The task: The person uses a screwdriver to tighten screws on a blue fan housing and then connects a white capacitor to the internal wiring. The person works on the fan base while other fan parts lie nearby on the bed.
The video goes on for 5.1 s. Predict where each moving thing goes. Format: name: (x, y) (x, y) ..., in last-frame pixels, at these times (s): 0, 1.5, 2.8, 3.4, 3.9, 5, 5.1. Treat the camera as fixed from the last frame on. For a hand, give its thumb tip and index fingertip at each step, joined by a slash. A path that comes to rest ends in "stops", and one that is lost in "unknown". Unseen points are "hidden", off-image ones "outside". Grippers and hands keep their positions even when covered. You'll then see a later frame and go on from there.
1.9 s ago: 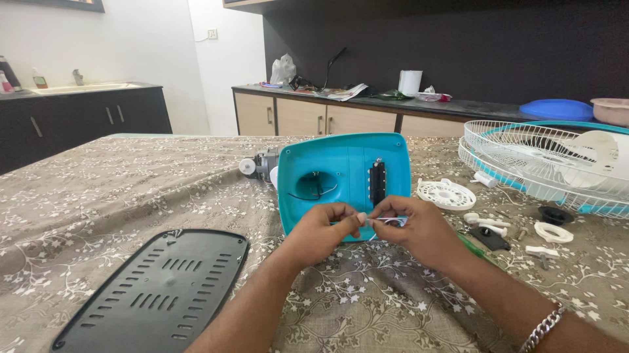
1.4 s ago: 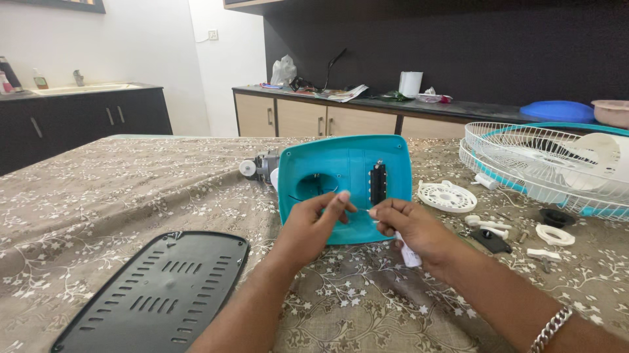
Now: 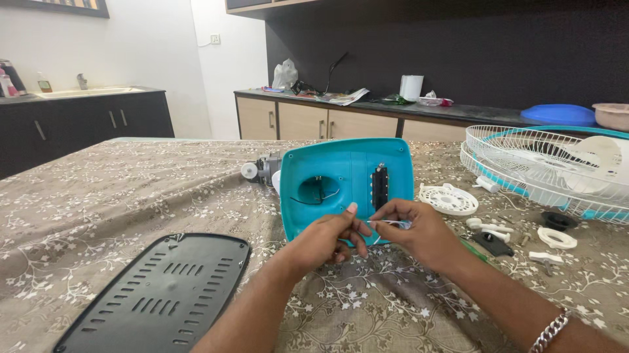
left hand: (350, 207)/(365, 236) (356, 214)/(351, 230) (356, 219)/(360, 236) (359, 222)/(362, 235) (353, 220)/(350, 222) (354, 217)/(354, 229) (345, 206)/(356, 223)

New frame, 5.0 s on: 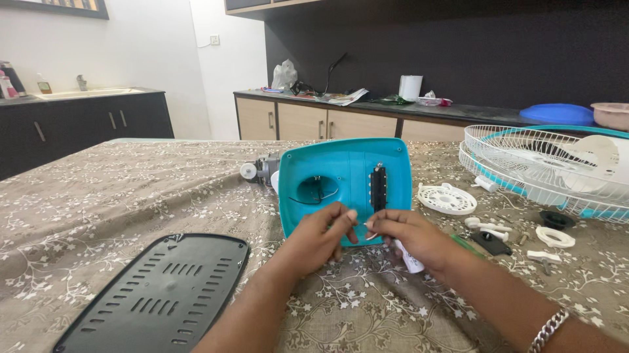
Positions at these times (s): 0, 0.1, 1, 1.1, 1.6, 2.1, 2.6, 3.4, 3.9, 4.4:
white cylindrical capacitor with leads: (411, 259) (411, 259) (409, 264) (406, 261) (409, 260) (412, 258) (410, 265) (391, 260) (393, 271) hidden
teal fan base with motor and wiring: (345, 192) (345, 192) (345, 192) (345, 192) (345, 192) (345, 192) (345, 192) (345, 189) (350, 197) (359, 192)
left hand: (352, 217)/(351, 229) (342, 206)/(354, 223) (356, 232)/(352, 230) (356, 225)/(353, 226) (362, 227)/(363, 239) (356, 216)/(362, 235) (357, 229)/(354, 228) (299, 209)/(292, 175) (304, 211)/(303, 198) (312, 200)/(302, 193)
right hand: (376, 226)/(372, 235) (373, 225)/(369, 226) (374, 226)/(373, 234) (372, 223)/(374, 235) (370, 231)/(370, 232) (376, 223)/(375, 227) (379, 213)/(374, 230) (371, 229)/(358, 229) (366, 234)/(357, 235) (361, 233)/(352, 234)

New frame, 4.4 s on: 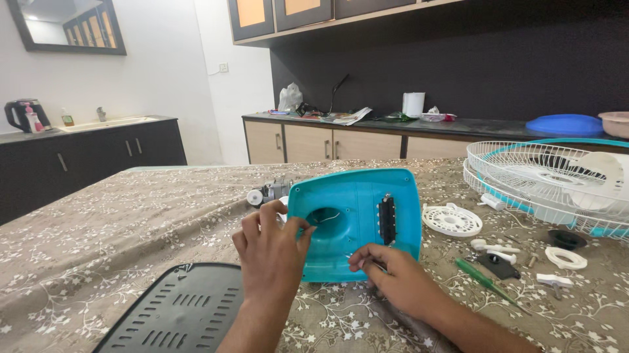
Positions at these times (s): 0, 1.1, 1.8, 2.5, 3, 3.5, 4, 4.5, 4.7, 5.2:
white cylindrical capacitor with leads: hidden (393, 287) hidden hidden hidden hidden hidden hidden (376, 285) (378, 282)
left hand: (311, 234)/(302, 227) (338, 227)/(322, 213) (337, 231)/(335, 227) (330, 245)/(323, 225) (330, 246)/(328, 237) (320, 239)/(317, 228) (337, 238)/(331, 230) (333, 235)/(331, 235) (335, 235)/(334, 235) (339, 235)/(325, 217)
right hand: (362, 264)/(353, 265) (371, 238)/(361, 233) (348, 238)/(342, 233) (348, 239)/(345, 232) (345, 242)/(344, 235) (349, 240)/(348, 233) (348, 243)/(346, 237) (353, 235)/(347, 226) (359, 229)/(359, 229) (353, 235)/(348, 232)

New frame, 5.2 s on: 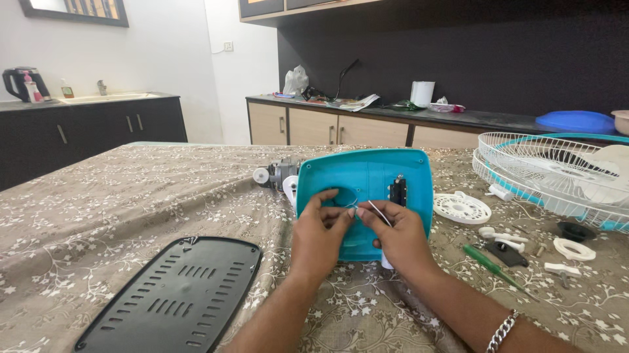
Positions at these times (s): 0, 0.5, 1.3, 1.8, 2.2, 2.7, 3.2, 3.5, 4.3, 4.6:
left hand: (351, 210)/(338, 193) (349, 213)/(348, 200) (344, 213)/(345, 210) (346, 217)/(338, 222) (341, 208)/(348, 216) (346, 218)/(341, 214) (349, 209)/(356, 215) (347, 225)/(346, 210) (348, 222)/(341, 207) (347, 215)/(344, 212)

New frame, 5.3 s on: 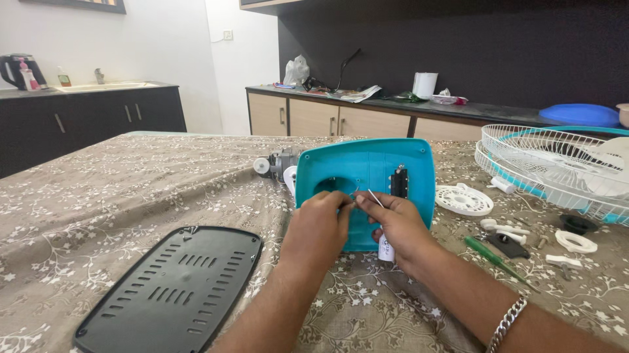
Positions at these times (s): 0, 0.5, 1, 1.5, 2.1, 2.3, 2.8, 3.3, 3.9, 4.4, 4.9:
white cylindrical capacitor with leads: (386, 247) (388, 246) (388, 249) (387, 253) (385, 255) (385, 254) (383, 250) (381, 247) (381, 259) (378, 256) (374, 256)
left hand: (350, 204)/(347, 202) (351, 202)/(359, 207) (349, 209)/(348, 207) (341, 217)/(331, 217) (330, 198)/(335, 197) (334, 199)/(338, 199) (346, 192)/(343, 188) (335, 186)/(329, 181) (338, 191)/(336, 188) (334, 192)/(330, 190) (331, 201)/(321, 193)
right hand: (361, 200)/(353, 200) (364, 202)/(356, 197) (362, 204)/(356, 199) (356, 205)/(351, 199) (373, 202)/(368, 206) (371, 203)/(367, 199) (366, 201)/(361, 198) (365, 197)/(356, 200) (358, 206)/(353, 204) (352, 204)/(345, 193) (341, 200)/(336, 205)

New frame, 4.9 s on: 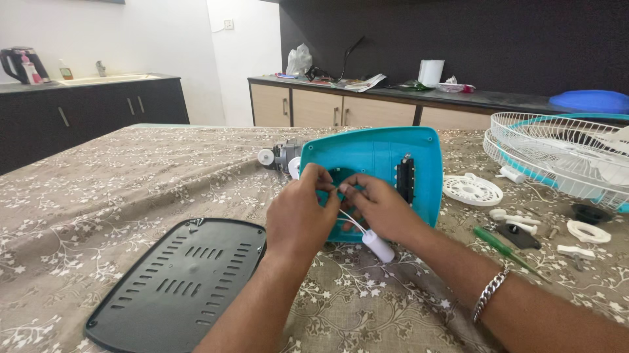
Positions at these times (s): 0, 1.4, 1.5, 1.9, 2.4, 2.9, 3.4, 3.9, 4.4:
white cylindrical capacitor with leads: (378, 247) (365, 259) stops
left hand: (334, 192)/(323, 184) (324, 199)/(320, 193) (323, 199)/(318, 196) (326, 202)/(322, 190) (318, 187)/(309, 194) (313, 195)/(321, 177) (320, 192)/(324, 187) (324, 188)/(321, 184) (328, 195)/(328, 186)
right hand: (344, 191)/(339, 196) (337, 192)/(333, 194) (335, 192)/(332, 194) (339, 193)/(333, 192) (331, 195)/(330, 188) (338, 194)/(337, 184) stops

